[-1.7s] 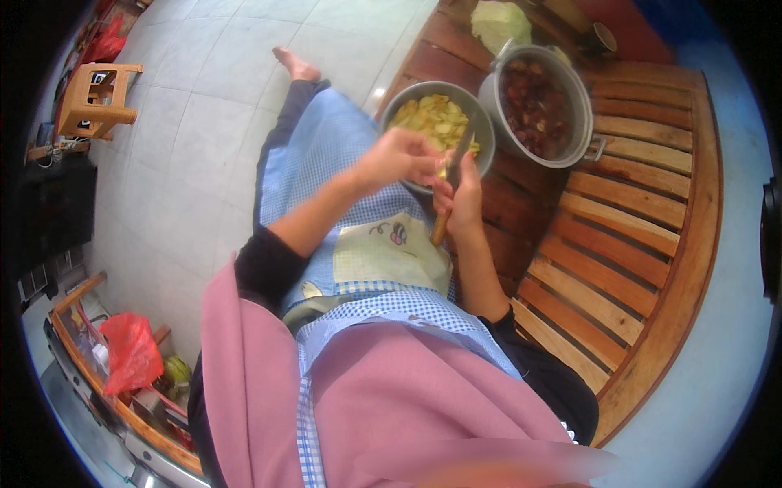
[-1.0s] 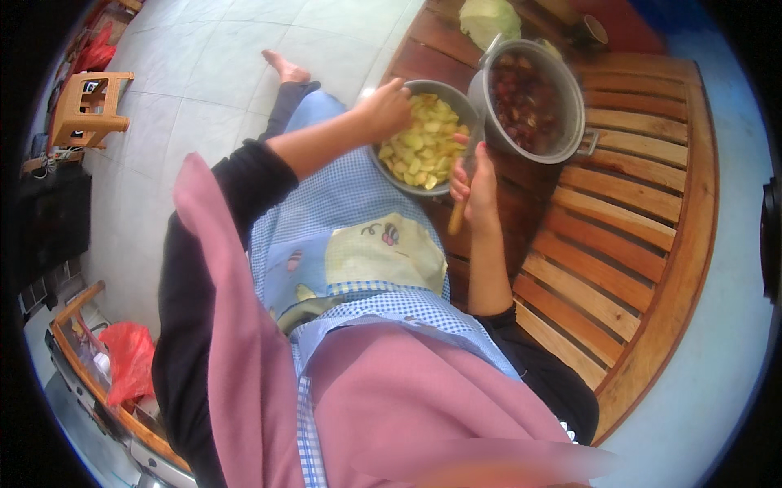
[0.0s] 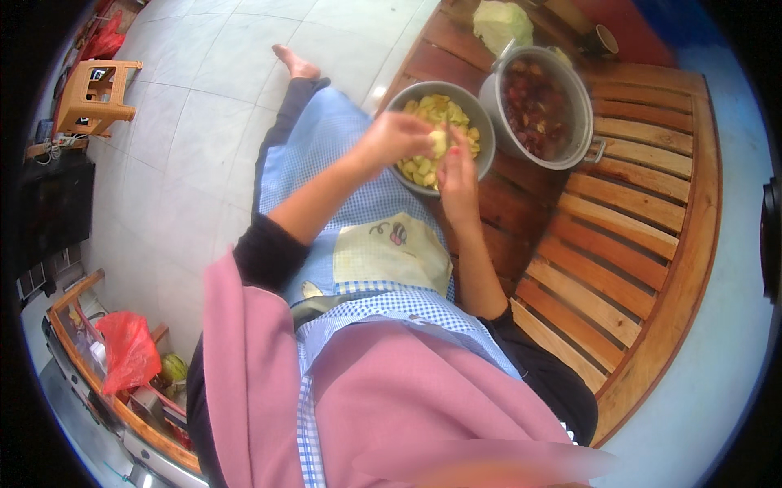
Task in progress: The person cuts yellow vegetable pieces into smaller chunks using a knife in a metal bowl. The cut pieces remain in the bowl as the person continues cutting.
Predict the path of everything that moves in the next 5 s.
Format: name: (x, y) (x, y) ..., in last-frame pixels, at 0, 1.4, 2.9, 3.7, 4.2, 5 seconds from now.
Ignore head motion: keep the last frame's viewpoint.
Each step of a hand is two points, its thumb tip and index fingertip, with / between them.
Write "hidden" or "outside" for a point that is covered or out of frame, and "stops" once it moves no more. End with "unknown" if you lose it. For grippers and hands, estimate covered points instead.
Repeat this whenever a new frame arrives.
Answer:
knife with wooden handle: (447, 165) (465, 173) hidden (466, 175) (467, 177) (447, 151)
yellow vegetable piece: hidden hidden hidden hidden (446, 123) (440, 141)
left hand: (433, 142)/(430, 136) (412, 122)/(411, 129) (438, 165)/(435, 166) (435, 111)/(440, 102) (442, 125)/(434, 119) (436, 137)/(431, 132)
right hand: (455, 147)/(442, 131) (478, 150)/(453, 146) (442, 157)/(440, 146) (479, 153)/(466, 143) (481, 152)/(460, 144) (451, 153)/(447, 125)

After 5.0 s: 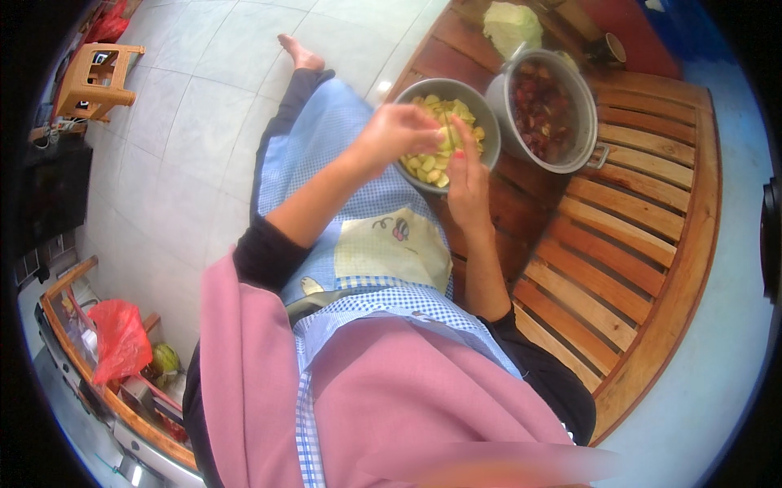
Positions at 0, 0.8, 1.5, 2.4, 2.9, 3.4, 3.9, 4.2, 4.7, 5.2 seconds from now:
knife with wooden handle: (453, 149) (472, 172) (481, 167) (451, 153) (463, 157) (472, 158) (451, 155) (453, 149) (473, 163) (473, 162)
left hand: (443, 134)/(437, 128) (439, 158)/(449, 146) (435, 163)/(438, 155) (443, 136)/(440, 133) (439, 140)/(448, 131) (434, 152)/(446, 146) (444, 132)/(438, 128) (451, 146)/(444, 142) (431, 140)/(437, 131) (432, 153)/(437, 151)
right hand: (457, 151)/(454, 122) (489, 141)/(470, 134) (497, 140)/(475, 132) (456, 146)/(454, 125) (475, 132)/(464, 124) (485, 135)/(465, 127) (460, 146)/(458, 121) (458, 147)/(453, 133) (485, 137)/(474, 127) (489, 137)/(466, 129)

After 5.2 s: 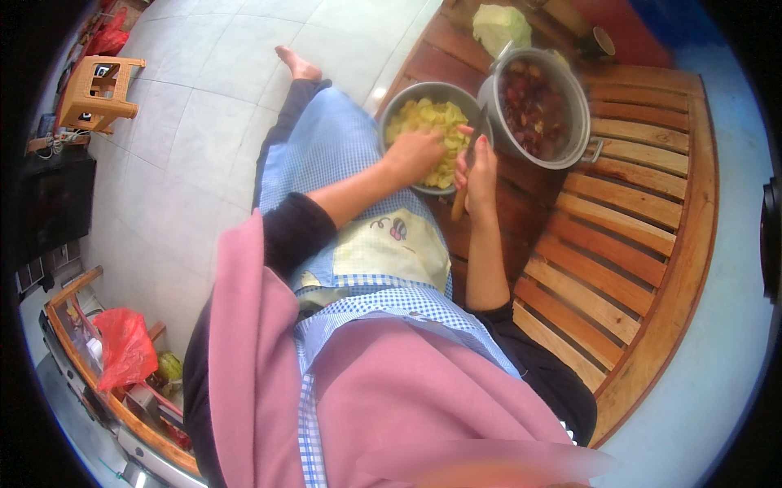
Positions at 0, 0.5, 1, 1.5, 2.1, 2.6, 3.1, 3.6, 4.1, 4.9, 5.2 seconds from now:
knife with wooden handle: (468, 162) (464, 164) (444, 161) (448, 162) (485, 156) (499, 146) (488, 160) (484, 163) (458, 170) (427, 180) (449, 174)
yellow vegetable piece: hidden hidden hidden hidden hidden hidden hidden hidden (430, 145) (426, 174) hidden
left hand: (428, 156)/(433, 154) (433, 136)/(433, 126) (442, 145)/(437, 141) (439, 158)/(434, 145) (383, 111)/(382, 97) (373, 108)/(375, 93) (384, 118)/(385, 105) (410, 114)/(414, 107) (424, 142)/(420, 137) (430, 172)/(429, 173) (425, 157)/(427, 145)
right hand: (482, 136)/(459, 130) (476, 143)/(458, 131) (450, 149)/(447, 131) (453, 142)/(441, 152) (478, 149)/(487, 137) (493, 141)/(498, 125) (481, 153)/(485, 142) (480, 152)/(486, 143) (465, 155)/(458, 134) (435, 161)/(433, 159) (454, 152)/(440, 156)

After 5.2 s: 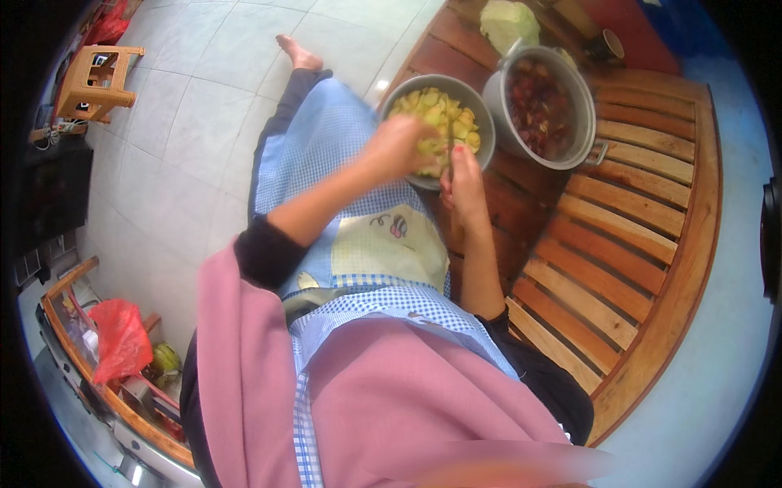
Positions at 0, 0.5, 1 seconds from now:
knife with wooden handle: (451, 171) (468, 165) (437, 164)
left hand: (427, 153)/(430, 141) (425, 124)/(421, 116) (425, 143)/(422, 137)
right hand: (457, 148)/(442, 151) (472, 147)/(459, 134) (442, 156)/(436, 128)

